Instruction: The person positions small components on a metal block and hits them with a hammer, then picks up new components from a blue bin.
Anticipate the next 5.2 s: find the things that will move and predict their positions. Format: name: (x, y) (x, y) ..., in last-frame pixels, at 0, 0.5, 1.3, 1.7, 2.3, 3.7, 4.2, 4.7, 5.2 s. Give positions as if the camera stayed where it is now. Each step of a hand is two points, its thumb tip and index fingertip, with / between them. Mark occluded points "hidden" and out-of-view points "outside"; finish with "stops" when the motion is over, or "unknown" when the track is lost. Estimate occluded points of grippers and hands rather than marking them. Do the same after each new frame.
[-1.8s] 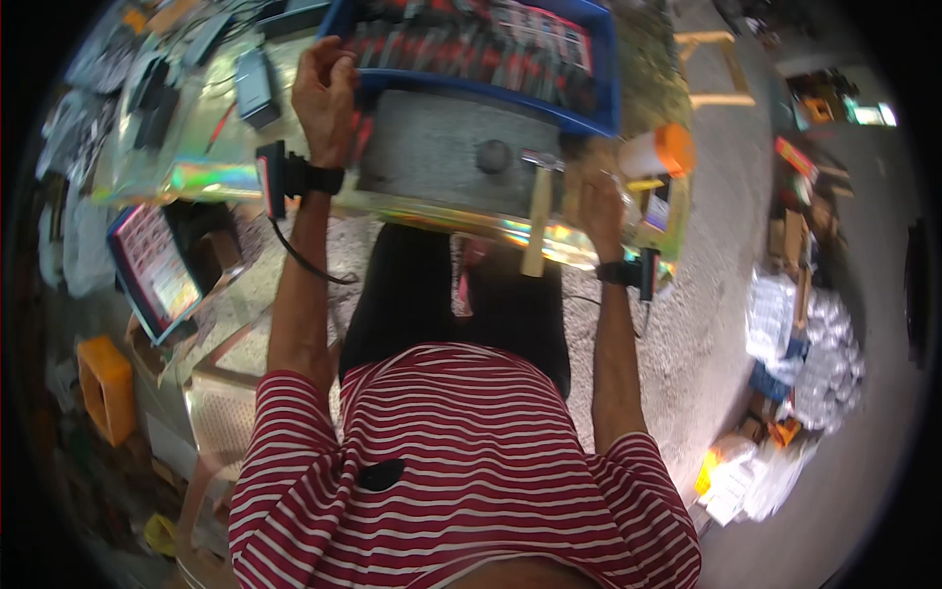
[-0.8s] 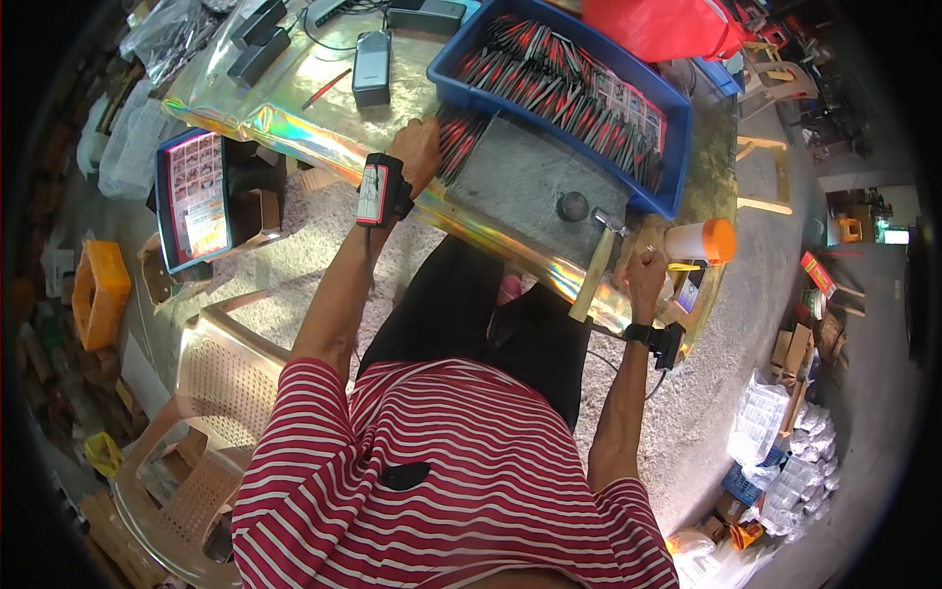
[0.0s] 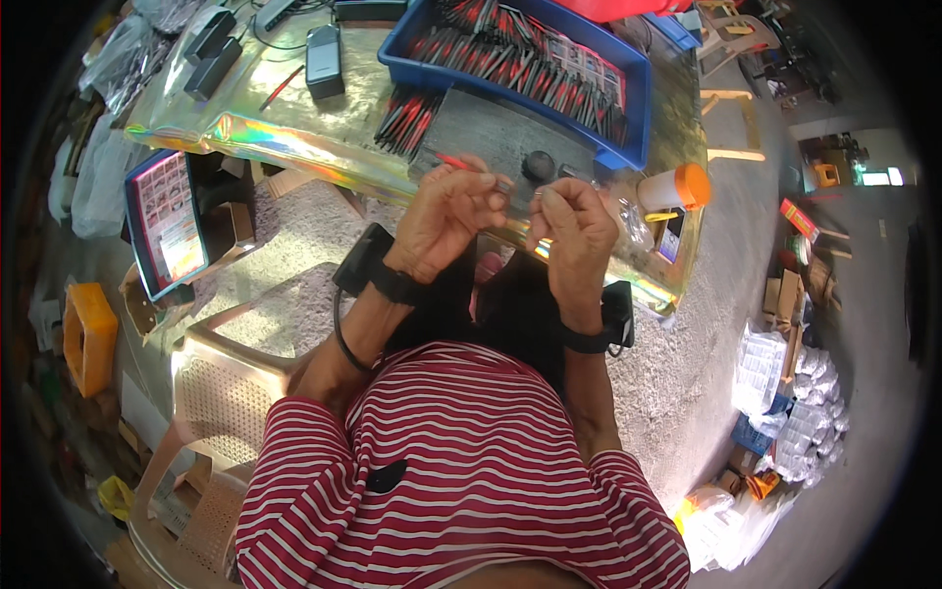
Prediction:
hammer with wooden handle: (575, 184) (575, 184) (575, 184) (575, 184) (575, 184) (639, 175) (726, 176) (764, 210) (611, 205)
red and black tweezers: (468, 168) (513, 193) (510, 177) (518, 160) (528, 135) (548, 153) (551, 161) stops
left hand: (484, 176)/(486, 168) (520, 198)/(522, 191) (542, 206)/(543, 197) (536, 175)/(536, 176) (540, 150)/(540, 154) (540, 163)/(543, 159) (547, 165)/(544, 160) (545, 167)/(560, 153) (550, 165)/(559, 151)
right hand: (553, 193)/(546, 196) (560, 211)/(559, 213) (552, 214)/(546, 218) (543, 195)/(534, 193) (584, 236)/(579, 226) (631, 216)/(627, 218) (705, 224)/(699, 213) (697, 231)/(695, 227) (609, 221)/(606, 232)

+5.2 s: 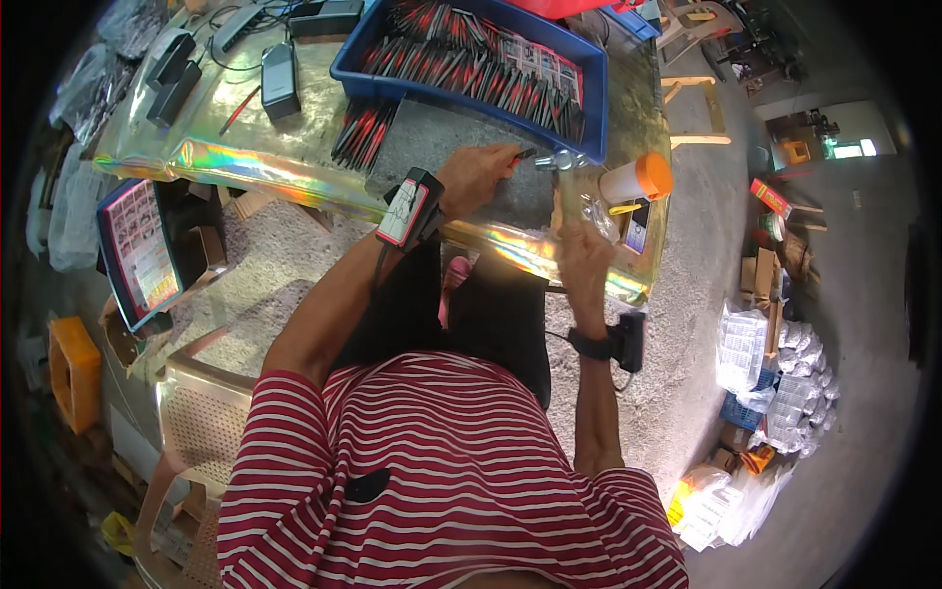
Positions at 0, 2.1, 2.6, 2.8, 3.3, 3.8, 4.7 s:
hammer with wooden handle: (570, 203) (527, 217) stops
red and black tweezers: hidden hidden hidden hidden hidden (354, 145) (465, 197)
left hand: (507, 168)/(515, 153) (432, 69)/(421, 61) (320, 125)/(321, 121) (334, 145)/(333, 140) (343, 142)/(340, 136) (354, 154)/(348, 150) (479, 206)/(482, 203)
right hand: (570, 219)/(567, 230) (576, 201)/(579, 199) (583, 198)/(589, 202) (590, 195)/(593, 201) (587, 197)/(586, 200) (596, 197)/(596, 193) (506, 230)/(503, 218)

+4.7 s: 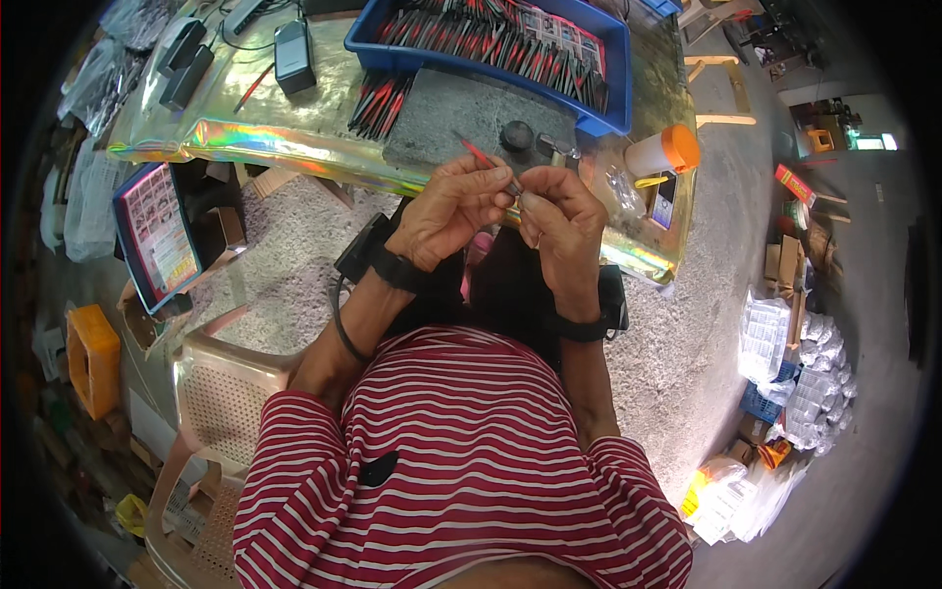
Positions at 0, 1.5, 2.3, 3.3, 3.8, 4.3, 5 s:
hammer with wooden handle: (556, 166) (556, 166) (553, 187) (642, 123) (659, 128) (622, 157) (553, 194)
red and black tweezers: (486, 161) (504, 107) (514, 109) (532, 129) (531, 130) (536, 130) (465, 28)
left hand: (501, 169)/(504, 167) (515, 125)/(513, 123) (517, 125)/(514, 122) (527, 136)/(527, 128) (529, 136)/(530, 127) (531, 137)/(534, 125) (459, 35)/(455, 25)
right hand: (529, 194)/(526, 182) (552, 180)/(556, 166) (544, 202)/(530, 209) (650, 176)/(649, 166) (660, 180)/(659, 181) (617, 188)/(613, 201) (553, 203)/(536, 223)

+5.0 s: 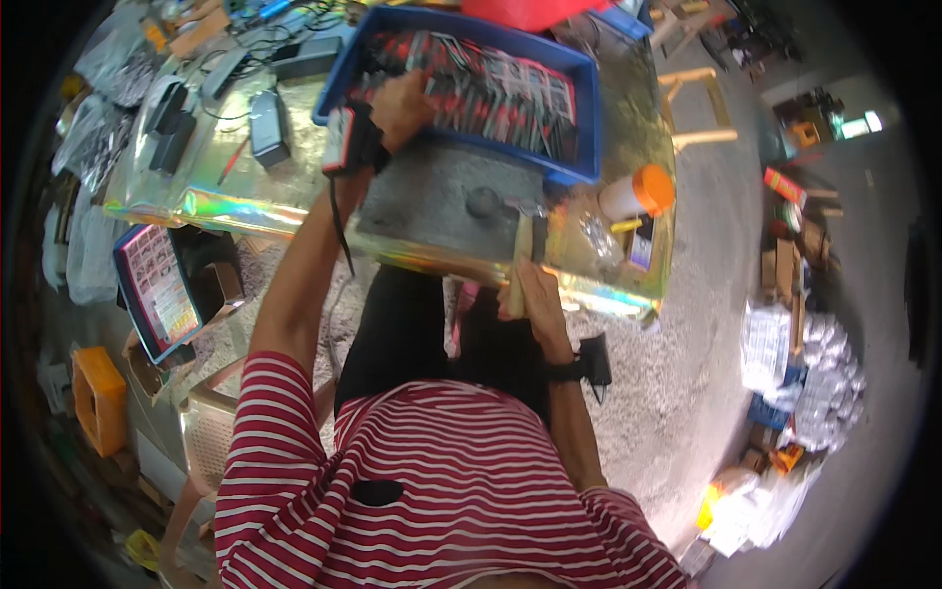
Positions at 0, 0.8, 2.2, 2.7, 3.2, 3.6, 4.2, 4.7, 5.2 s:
red and black tweezers: hidden hidden hidden hidden hidden hidden (384, 196) (448, 230) (455, 230)
left hand: (423, 93)/(418, 82) (391, 99)/(386, 93) (331, 169)/(327, 162) (302, 184)/(301, 178) (328, 170)/(325, 172) (330, 171)/(321, 175) (377, 212)/(392, 201) (448, 235)/(464, 228) (455, 237)/(471, 230)
right hand: (526, 259)/(511, 278) (587, 226)/(586, 225) (588, 210)/(593, 215) (573, 207)/(575, 207) (591, 213)/(590, 210) (589, 216)/(587, 214) (532, 232)/(528, 224) (495, 276)/(489, 251) (498, 277)/(495, 256)

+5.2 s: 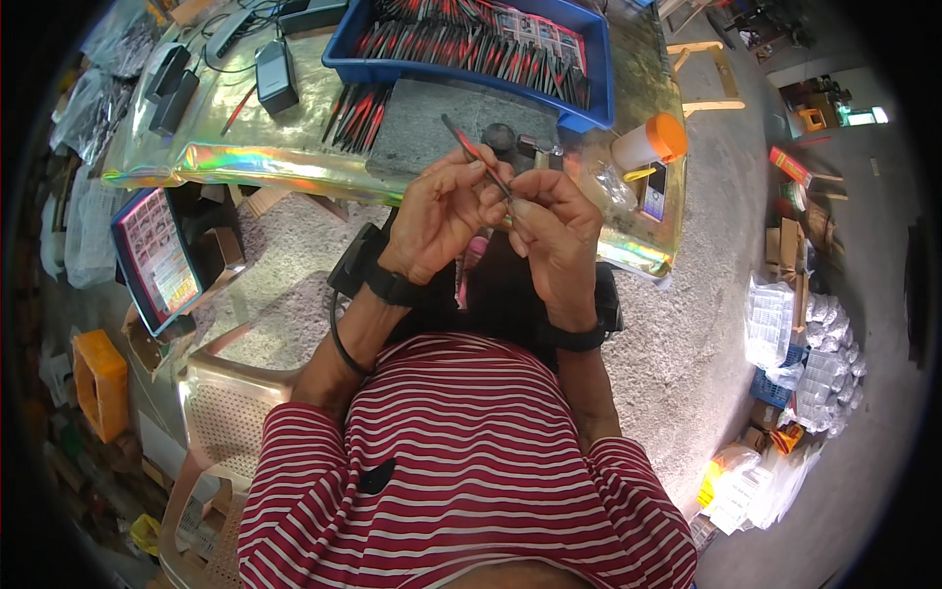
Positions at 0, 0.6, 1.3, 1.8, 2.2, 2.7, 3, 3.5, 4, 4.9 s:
hammer with wooden handle: (542, 165) (542, 165) (542, 165) (542, 165) (542, 188) (551, 181) (587, 138) (667, 109) (686, 127) (541, 187)
red and black tweezers: (477, 155) (482, 141) (477, 125) (491, 110) (493, 111) (505, 122) (512, 129) (516, 133) (516, 132) (473, 44)
left hand: (477, 162)/(493, 158) (494, 157)/(505, 156) (496, 144)/(494, 146) (502, 125)/(501, 126) (501, 128)/(498, 127) (502, 130)/(504, 127) (504, 139)/(508, 133) (511, 138)/(510, 131) (515, 138)/(509, 129) (481, 57)/(473, 49)
right hand: (522, 202)/(518, 181) (525, 196)/(533, 189) (506, 188)/(508, 174) (560, 198)/(562, 190) (534, 213)/(525, 223) (553, 197)/(537, 206) (595, 179)/(585, 189) (667, 171)/(664, 171) (670, 190)/(657, 183) (545, 194)/(524, 211)

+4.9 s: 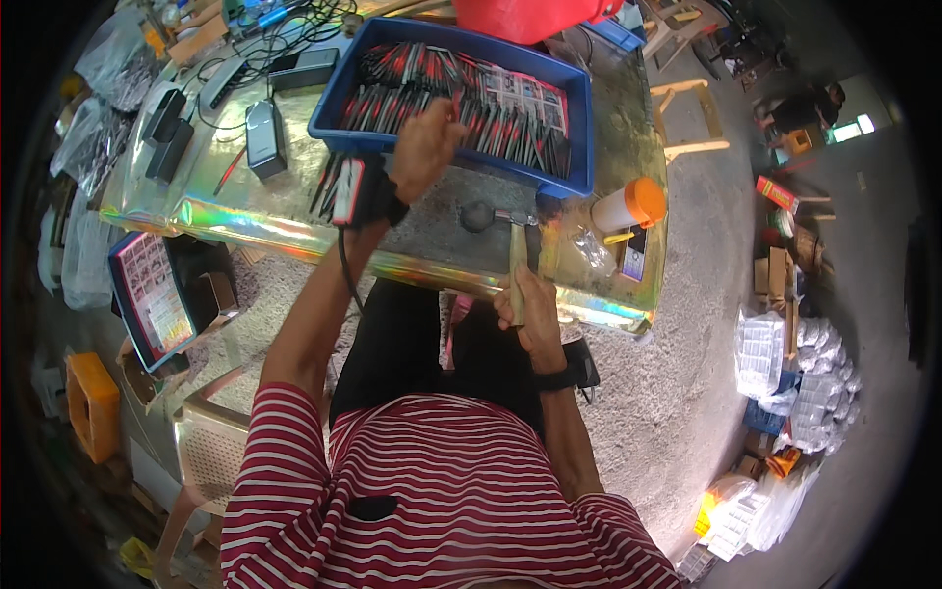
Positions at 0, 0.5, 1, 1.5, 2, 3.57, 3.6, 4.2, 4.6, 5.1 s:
red and black tweezers: hidden hidden hidden hidden hidden (437, 234) (437, 235) (442, 229) (443, 225) (469, 189)
left hand: (461, 126)/(454, 117) (434, 114)/(423, 107) (429, 112)/(425, 106) (304, 188)/(307, 178) (317, 190)/(314, 183) (452, 237)/(465, 241) (453, 238)/(466, 242) (463, 243)/(471, 242) (469, 244)/(468, 239) (479, 206)/(478, 207)
right hand: (523, 263)/(503, 280) (556, 264)/(552, 279) (575, 242)/(571, 240) (571, 234)/(573, 232) (574, 225)/(584, 232) (496, 266)/(493, 253) (495, 266)/(493, 253) (494, 269)/(495, 252) (486, 263)/(492, 245) (500, 247)/(504, 228)

